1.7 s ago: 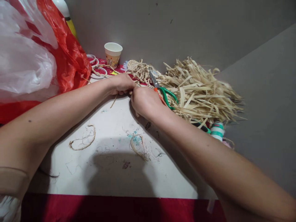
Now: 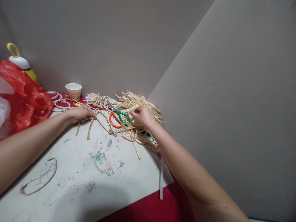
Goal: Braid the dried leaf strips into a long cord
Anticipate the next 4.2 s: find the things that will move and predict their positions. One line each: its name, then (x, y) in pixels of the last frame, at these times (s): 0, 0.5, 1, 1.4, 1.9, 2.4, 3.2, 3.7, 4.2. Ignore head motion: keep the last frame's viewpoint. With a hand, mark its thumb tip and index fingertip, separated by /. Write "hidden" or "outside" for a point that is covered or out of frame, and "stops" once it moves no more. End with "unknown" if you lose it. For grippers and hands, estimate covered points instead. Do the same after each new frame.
single dried leaf strip: hidden hidden hidden hidden (153, 107) (158, 98) (90, 137) (87, 140) (86, 134)
right hand: (131, 112)/(134, 115) (145, 101)/(144, 99) (149, 112)/(145, 109) (137, 114)/(135, 109) (154, 110)/(150, 108) (157, 98)/(154, 99) (95, 122)/(95, 125) (92, 124)/(92, 129) (93, 121)/(92, 126)

